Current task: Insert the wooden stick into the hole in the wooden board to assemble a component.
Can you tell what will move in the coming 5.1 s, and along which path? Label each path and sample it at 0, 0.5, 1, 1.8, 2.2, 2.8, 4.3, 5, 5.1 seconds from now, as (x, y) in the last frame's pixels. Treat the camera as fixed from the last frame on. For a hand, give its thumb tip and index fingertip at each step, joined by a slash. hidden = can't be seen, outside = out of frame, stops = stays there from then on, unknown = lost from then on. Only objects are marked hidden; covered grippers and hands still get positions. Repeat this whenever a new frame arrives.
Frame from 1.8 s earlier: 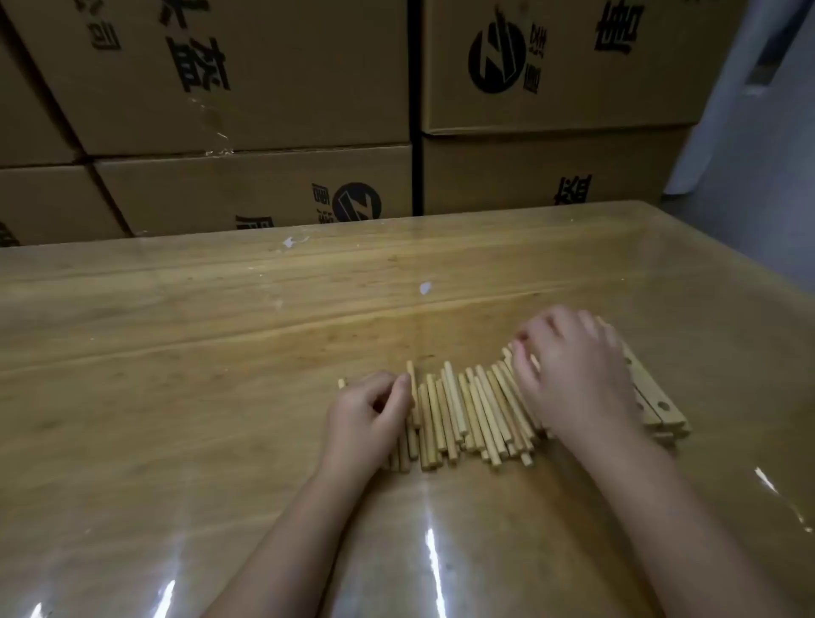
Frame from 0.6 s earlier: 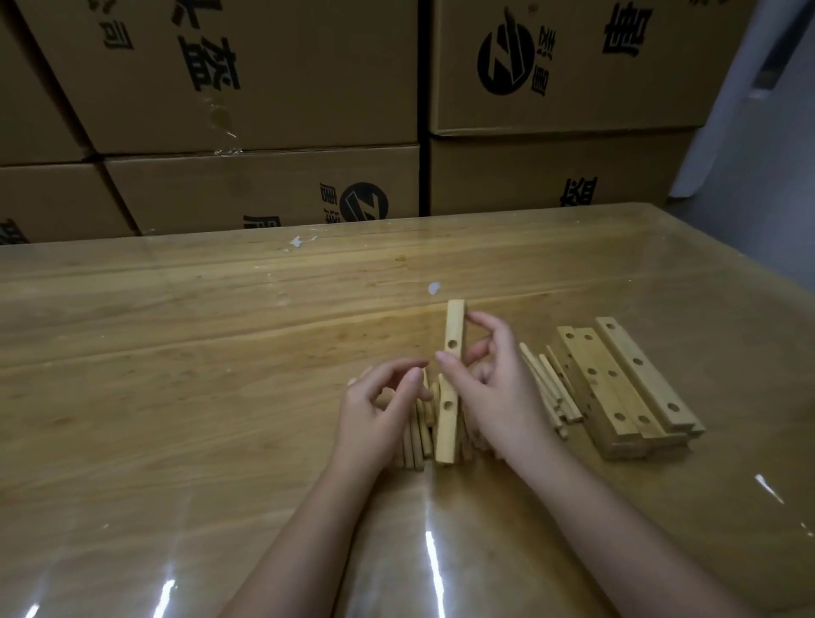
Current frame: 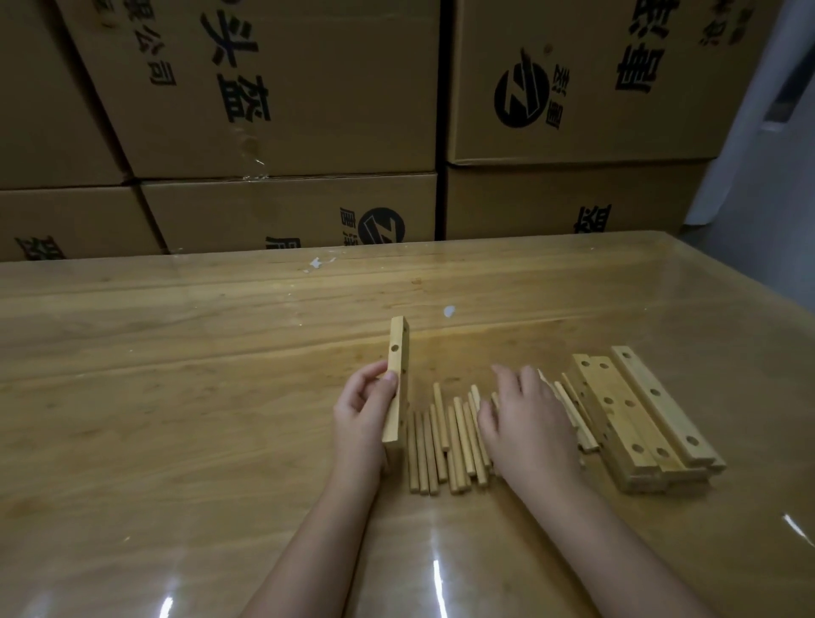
wooden board with holes: (396, 380) (406, 381) (415, 369) (436, 375) (438, 379) (444, 384) (433, 376) (440, 382) (440, 382)
wooden stick: hidden (482, 409) (489, 370) (496, 370) (504, 370) (512, 378) (485, 366) (503, 371) (505, 371)
left hand: (391, 375)/(395, 364) (403, 375)/(408, 364) (400, 374)/(413, 355) (419, 383)/(439, 368) (425, 387)/(441, 370) (431, 391)/(447, 371) (410, 383)/(433, 372) (428, 390)/(443, 373) (429, 390)/(446, 374)
right hand: (483, 394)/(491, 359) (471, 397)/(480, 354) (485, 376)/(480, 359) (484, 370)/(483, 356) (494, 372)/(493, 358) (499, 373)/(497, 364) (490, 380)/(486, 356) (504, 378)/(494, 358) (506, 374)/(496, 359)

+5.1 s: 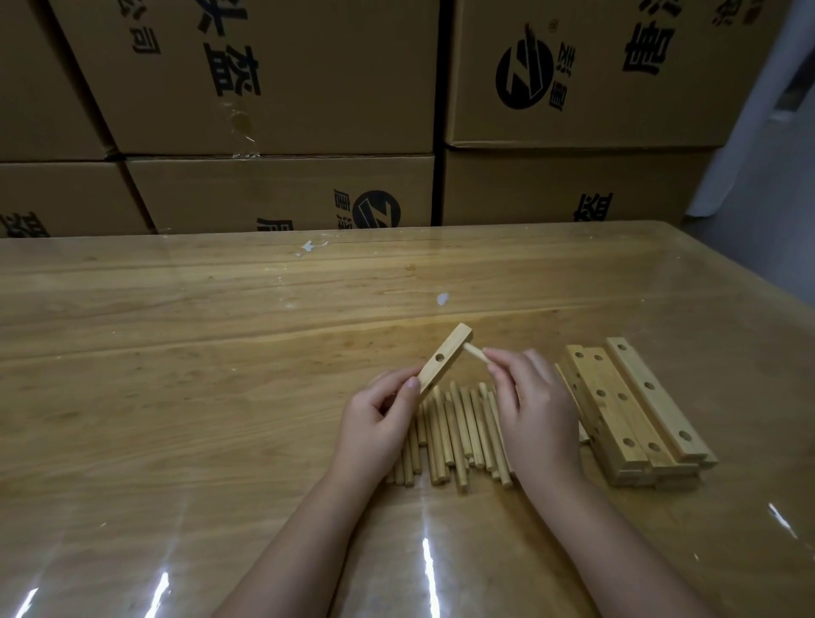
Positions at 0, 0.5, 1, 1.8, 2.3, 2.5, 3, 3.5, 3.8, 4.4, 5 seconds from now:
wooden board with holes: (428, 373) (415, 362) (416, 363) (364, 353) (371, 352) (378, 353) (400, 363) (397, 364) (396, 364) (406, 367) (403, 367)
wooden stick: (495, 363) (484, 350) (483, 350) (336, 278) (353, 277) (348, 278) (391, 277) (389, 280) (380, 282) (399, 288) (396, 290)
wooden stick: hidden hidden hidden hidden hidden (449, 377) (446, 372) (437, 341) (432, 336) stops
left hand: (417, 381)/(434, 365) (402, 369)/(420, 361) (395, 370)/(418, 361) (356, 350)/(377, 343) (366, 352)/(385, 346) (371, 353)/(392, 347) (396, 362)/(413, 356) (398, 364)/(414, 348) (400, 367)/(410, 350) (408, 372)/(418, 354) (406, 371)/(417, 352)
right hand: (496, 366)/(486, 350) (505, 359)/(505, 341) (481, 368)/(498, 338) (416, 431)/(420, 382) (428, 426)/(412, 393) (436, 394)/(448, 331) (454, 378)/(440, 366) (447, 339)/(428, 330) (439, 332)/(423, 325) (430, 323)/(417, 320) (421, 318)/(410, 318)

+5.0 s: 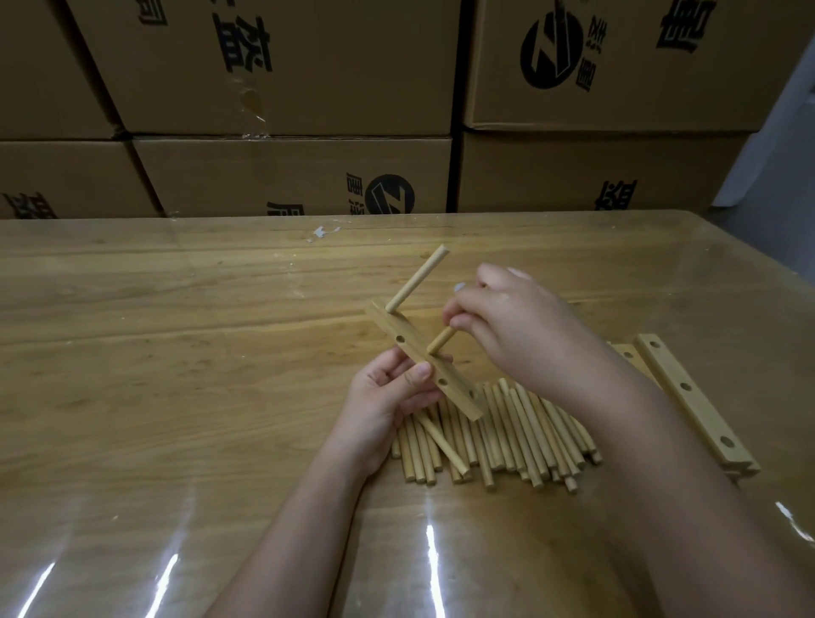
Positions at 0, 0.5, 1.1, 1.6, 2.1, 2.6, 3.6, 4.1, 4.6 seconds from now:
wooden board with holes: (424, 361) (421, 356) (418, 358) (399, 344) (390, 338) (381, 337) (405, 345) stops
wooden stick: (418, 279) (413, 271) (406, 278) (361, 274) (348, 273) (328, 279) (363, 279) (376, 281) (372, 277)
wooden stick: (456, 325) (454, 312) (449, 314) (409, 296) (397, 290) (370, 292) (418, 299) (429, 309) (424, 308)
wooden stick: (442, 443) (442, 443) (442, 443) (442, 443) (429, 432) (482, 381) (511, 353) (499, 352) (478, 340)
left hand: (428, 365)/(439, 345) (421, 361)/(435, 344) (420, 361)/(431, 344) (398, 351)/(411, 336) (391, 343)/(398, 337) (382, 342)/(390, 330) (405, 352)/(410, 335) stops
right hand: (446, 311)/(433, 310) (464, 284)/(454, 283) (457, 288)/(454, 288) (472, 328)/(466, 337) (417, 424)/(418, 388) (466, 395)/(465, 370) (506, 362)/(508, 350) (490, 358)/(486, 345) (472, 344)/(468, 338)

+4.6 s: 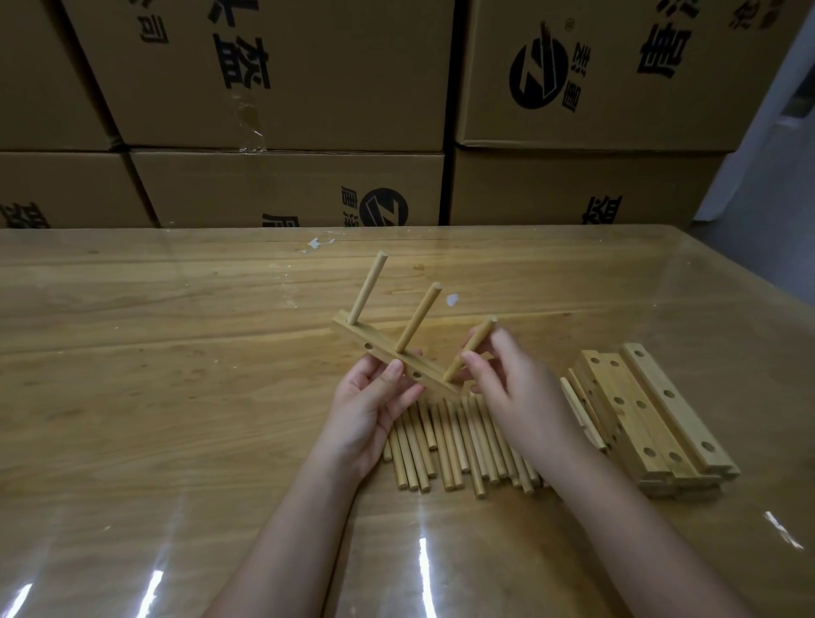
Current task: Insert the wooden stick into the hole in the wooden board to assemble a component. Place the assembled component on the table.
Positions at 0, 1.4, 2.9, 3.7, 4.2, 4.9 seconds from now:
wooden board with holes: (397, 356) (393, 350) (425, 370) (428, 362) (412, 314) (409, 277)
wooden stick: (367, 288) (348, 291) (375, 324) (375, 319) (378, 287) (377, 249)
wooden stick: (418, 319) (402, 307) (428, 326) (425, 321) (413, 285) (408, 249)
wooden stick: (470, 349) (462, 324) (484, 330) (481, 323) (451, 279) (441, 247)
left hand: (399, 364)/(409, 345) (396, 361)/(404, 345) (384, 372)/(375, 340) (374, 369)/(370, 341) (375, 322)/(366, 304) (378, 280)/(368, 269)
right hand: (464, 353)/(460, 348) (453, 379)/(450, 353) (485, 377)/(479, 355) (492, 366)/(496, 338) (485, 376)/(477, 382) (485, 375)/(477, 384)

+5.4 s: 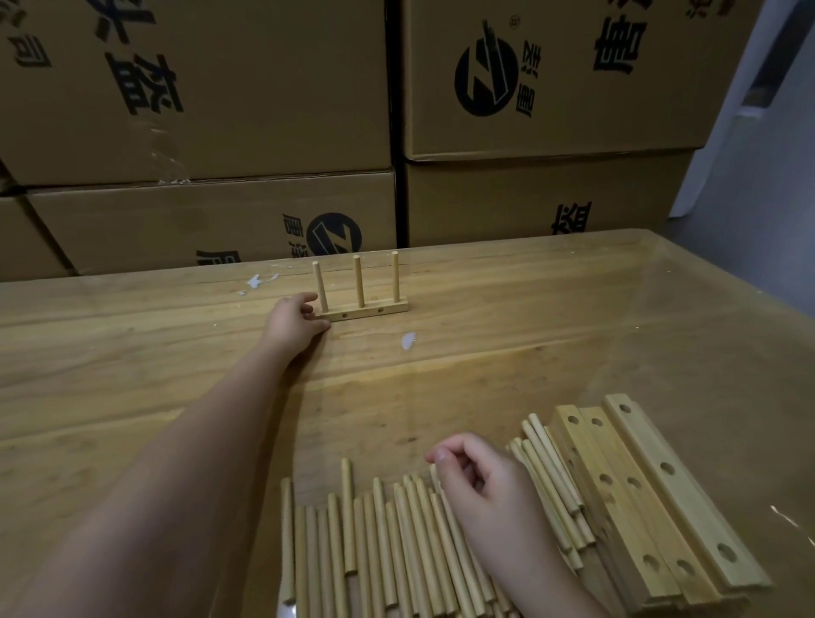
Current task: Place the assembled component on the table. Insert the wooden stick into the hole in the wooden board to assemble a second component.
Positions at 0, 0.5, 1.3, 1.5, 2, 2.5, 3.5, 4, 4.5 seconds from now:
wooden board with holes: (681, 486) (681, 486) (681, 486) (650, 475) (557, 446) (358, 545) (312, 515) (303, 518) (305, 491)
left hand: (328, 322)/(315, 295) (303, 394)/(315, 379) (323, 463)/(348, 455) (327, 465)/(355, 462) (340, 470)/(367, 471) (368, 500)/(388, 487) (318, 471)/(358, 459) (322, 473)/(349, 460) (300, 461)/(329, 454)
right hand: (435, 455)/(423, 466) (437, 453)/(426, 465) (543, 450)/(545, 381) (634, 433)/(639, 401) (537, 410)/(546, 360) (379, 496)/(373, 477) (400, 504)/(422, 439) (412, 503)/(422, 440) (424, 508)/(408, 457)

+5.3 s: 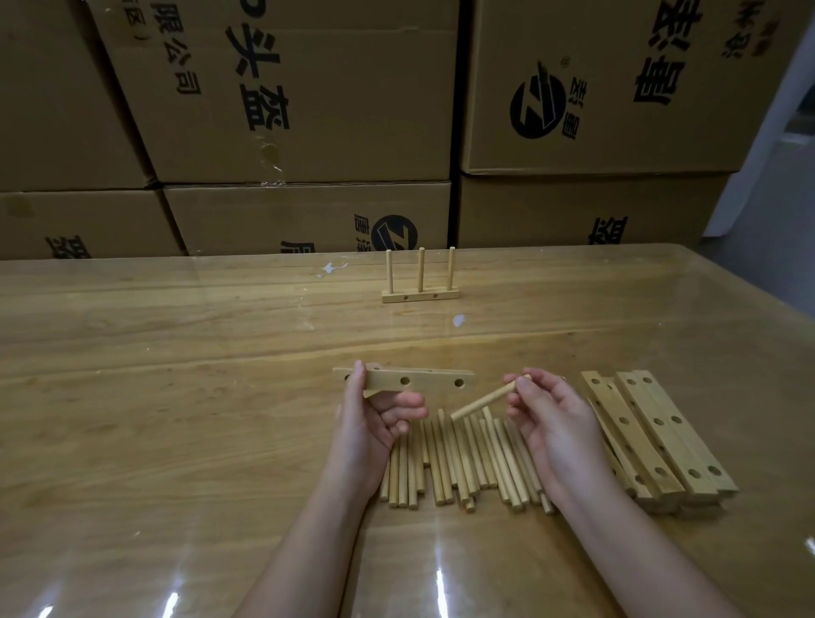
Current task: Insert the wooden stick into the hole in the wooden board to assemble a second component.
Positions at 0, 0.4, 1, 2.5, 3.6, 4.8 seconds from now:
wooden board with holes: (405, 380) (409, 370) (404, 375) (447, 405) (417, 387) (422, 387)
wooden stick: (489, 399) (488, 374) (502, 402) (519, 399) (488, 369) (491, 372)
left hand: (364, 363)/(389, 373) (378, 374)/(399, 358) (402, 385)/(407, 360) (434, 412)/(454, 387) (402, 395)/(424, 366) (410, 391)/(426, 369)
right hand: (518, 386)/(516, 372) (515, 389)/(518, 372) (515, 384)/(508, 370) (501, 394)/(503, 387) (518, 391)/(509, 382) (520, 380)/(506, 379)

